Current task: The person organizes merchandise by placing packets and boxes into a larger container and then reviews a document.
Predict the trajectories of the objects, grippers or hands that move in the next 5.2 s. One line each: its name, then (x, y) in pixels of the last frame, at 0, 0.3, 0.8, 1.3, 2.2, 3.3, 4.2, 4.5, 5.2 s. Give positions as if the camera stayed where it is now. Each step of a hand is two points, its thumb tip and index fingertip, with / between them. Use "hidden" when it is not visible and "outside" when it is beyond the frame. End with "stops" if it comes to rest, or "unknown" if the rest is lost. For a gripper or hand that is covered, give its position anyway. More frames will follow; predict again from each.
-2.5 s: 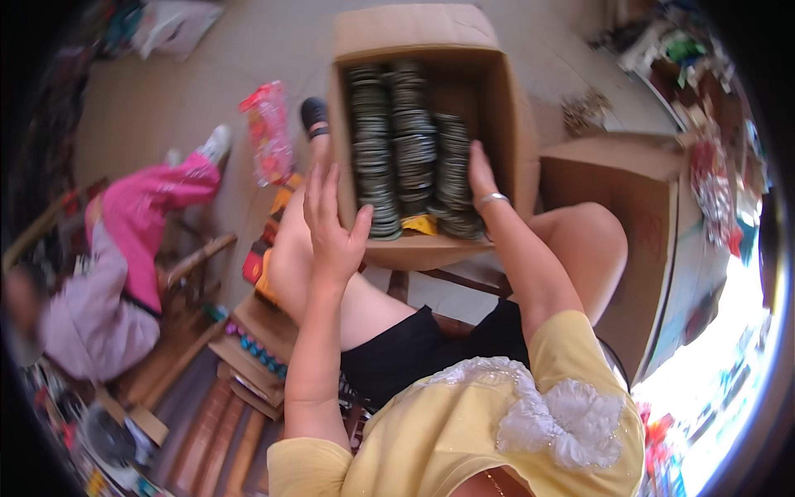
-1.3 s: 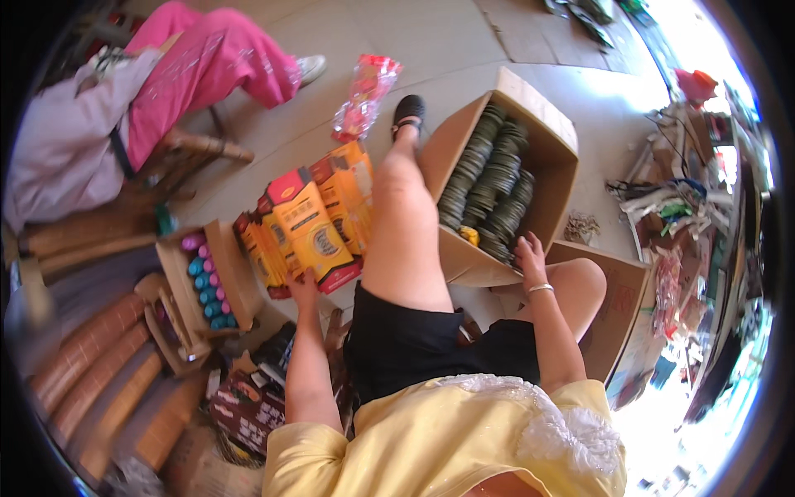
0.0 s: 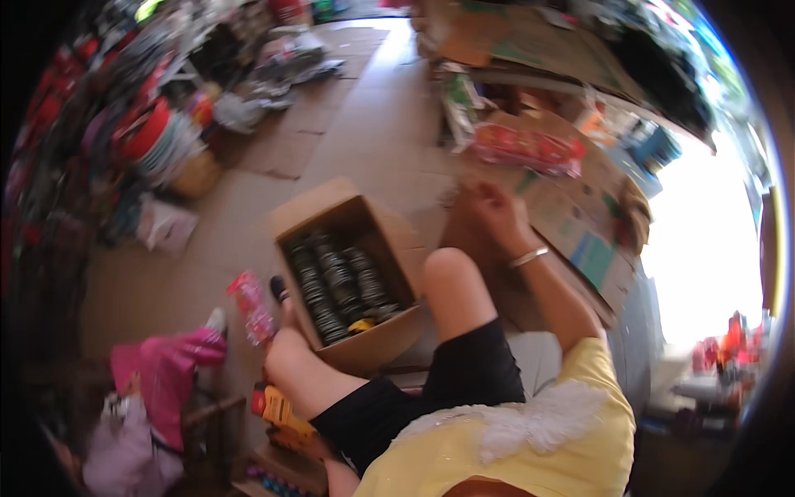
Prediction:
bundle of red insoles in plastic wrap: (528, 148) (514, 147) (442, 129) (372, 334) (348, 237) (344, 245) stops
bundle of red insoles in plastic wrap: (252, 308) (252, 308) (252, 308) (252, 308) (252, 308) (252, 308) (249, 317) (254, 316) (233, 275)
left hand: (304, 430)/(290, 433) (297, 432)/(273, 438) (268, 369)/(251, 362) (361, 325)/(364, 318) (353, 312)/(353, 308) (222, 329)/(219, 325) (263, 321)/(263, 323) (263, 320)/(259, 323) (251, 309)/(238, 289)
right hand: (445, 212)/(446, 197) (502, 160)/(495, 126) (465, 165)/(460, 128) (396, 352)/(391, 315) (363, 244)/(358, 244) (353, 244)/(337, 221) (370, 252)/(359, 247) (359, 257)/(347, 250) (302, 281)/(303, 236)

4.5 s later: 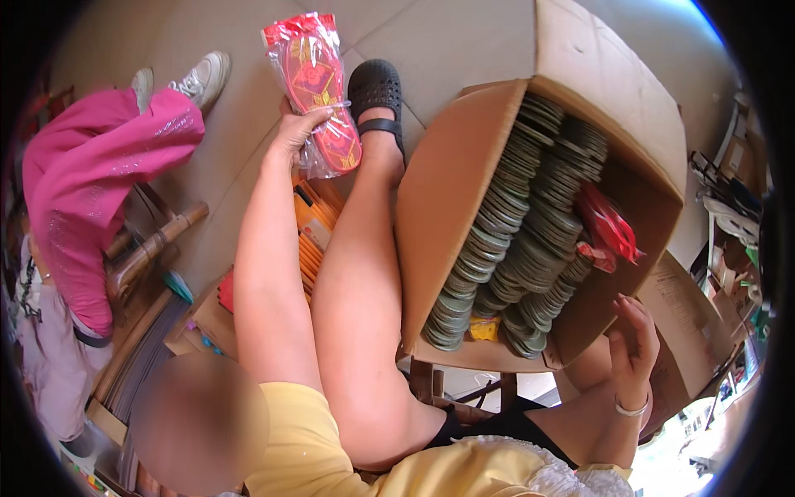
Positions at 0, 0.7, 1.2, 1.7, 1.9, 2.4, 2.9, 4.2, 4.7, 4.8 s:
bundle of red insoles in plastic wrap: (314, 93) (455, 196) (688, 351) (719, 224) (621, 305) (635, 197) (651, 195) (628, 183) (641, 208) (641, 208)
left hand: (326, 112)/(312, 101) (390, 312)/(379, 178) (602, 385)/(657, 325) (576, 234)/(591, 212) (553, 222)/(570, 201) (573, 224)/(580, 207) (632, 206)/(652, 168) (614, 227)/(648, 184) (228, 322)/(192, 309) (261, 306)/(226, 301)
right hand: (616, 334)/(621, 306) (574, 399)/(657, 280) (660, 385)/(681, 341) (644, 243)/(682, 234) (591, 287)/(659, 288) (609, 238)/(665, 187) (644, 208)/(662, 184) (630, 239)/(657, 225) (577, 324)/(604, 299) (577, 338)/(604, 315)

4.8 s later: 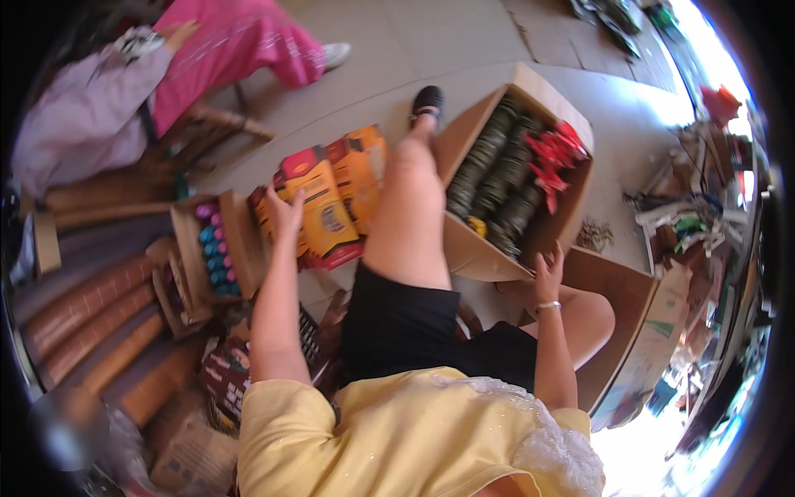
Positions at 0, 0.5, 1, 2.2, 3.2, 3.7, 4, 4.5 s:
stack of orange and red packets: (320, 209) (314, 210) (316, 214) (550, 283) (563, 261) (554, 257) (546, 246) (532, 230)
left hand: (301, 190)/(268, 183) (325, 221)/(306, 220) (321, 222)/(302, 223) (537, 283)/(535, 273) (531, 227)/(535, 213) (533, 236)/(524, 225) (526, 238)/(522, 229) (520, 241)/(521, 227)
right hand: (538, 255)/(554, 240) (524, 250)/(533, 231) (514, 258)/(516, 242) (570, 315)/(580, 266) (572, 222)/(559, 222) (567, 253)/(587, 224) (562, 241)/(576, 218) (530, 235)/(546, 213)

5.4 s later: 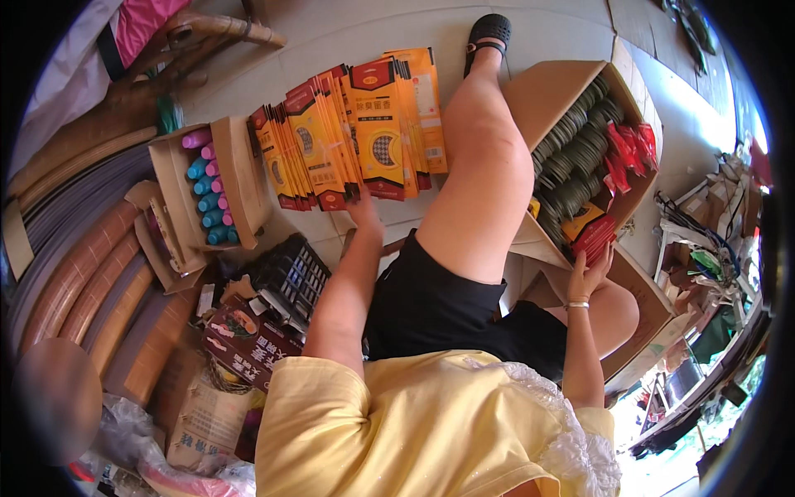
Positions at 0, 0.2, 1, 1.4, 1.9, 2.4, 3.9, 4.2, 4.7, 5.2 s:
stack of orange and red packets: (381, 128) (383, 131) (347, 118) (403, 46) (645, 296) (648, 258) (624, 245) (646, 230) (634, 196) (636, 200)
left hand: (363, 184)/(358, 194) (369, 186)/(389, 188) (336, 179)/(335, 168) (351, 221)/(357, 192) (580, 245)/(604, 222) (587, 168)/(588, 165) (621, 193)/(615, 177) (657, 213)/(649, 195) (680, 194)/(668, 181) (637, 210)/(624, 180)
right hand: (583, 251)/(608, 241) (576, 247)/(602, 233) (573, 245)/(598, 230) (575, 304)/(609, 198) (639, 318)/(653, 301) (655, 279)/(672, 253) (670, 213)/(663, 198) (671, 238)/(680, 227) (676, 194)/(665, 185) (655, 220)/(671, 201)

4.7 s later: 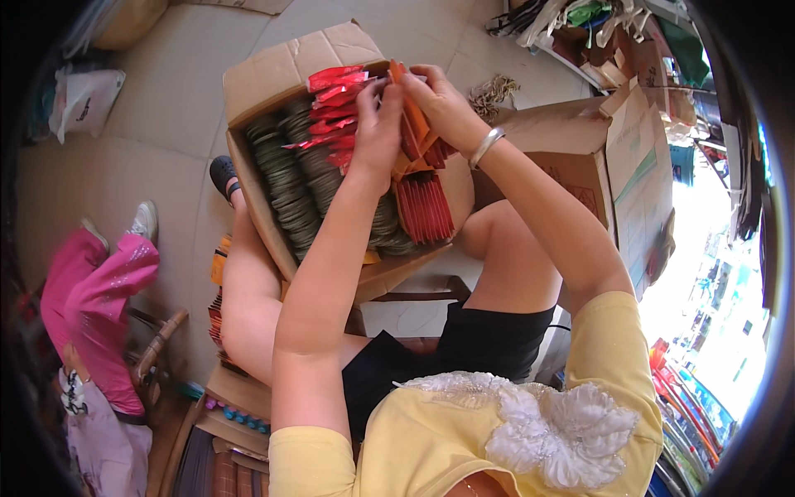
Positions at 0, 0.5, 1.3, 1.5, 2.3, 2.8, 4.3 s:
stack of orange and red packets: (416, 124) (418, 127) (414, 126) (412, 115) (405, 140) (405, 130) (399, 121)
left hand: (404, 80)/(399, 76) (413, 150)/(390, 132) (410, 83)/(390, 62) (421, 98)/(409, 79) (391, 97)/(387, 86) (384, 113)/(375, 92) (400, 149)/(376, 119)
right hand: (413, 77)/(417, 71) (418, 149)/(415, 95) (400, 138)/(420, 89) (410, 141)/(421, 99) (394, 136)/(398, 96) (396, 151)/(408, 105) (396, 121)/(405, 111)

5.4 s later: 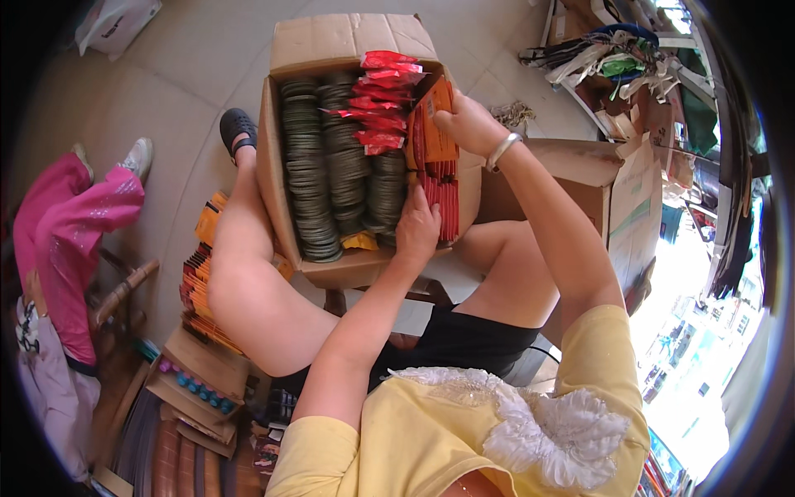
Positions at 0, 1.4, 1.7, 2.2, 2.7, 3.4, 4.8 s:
stack of orange and red packets: (434, 128) (434, 143) stops
left hand: (435, 207)/(415, 183) (403, 261)/(396, 225) (379, 261)/(374, 233) (357, 260)/(345, 239) (355, 266)/(346, 247) (307, 317)/(293, 297) (236, 306)/(228, 305)
right hand: (436, 111)/(443, 103) (416, 178)/(435, 143) (411, 253)/(415, 231) (441, 284)/(438, 267) (454, 303)/(453, 291) (466, 264)/(470, 258) (441, 296)/(440, 286)

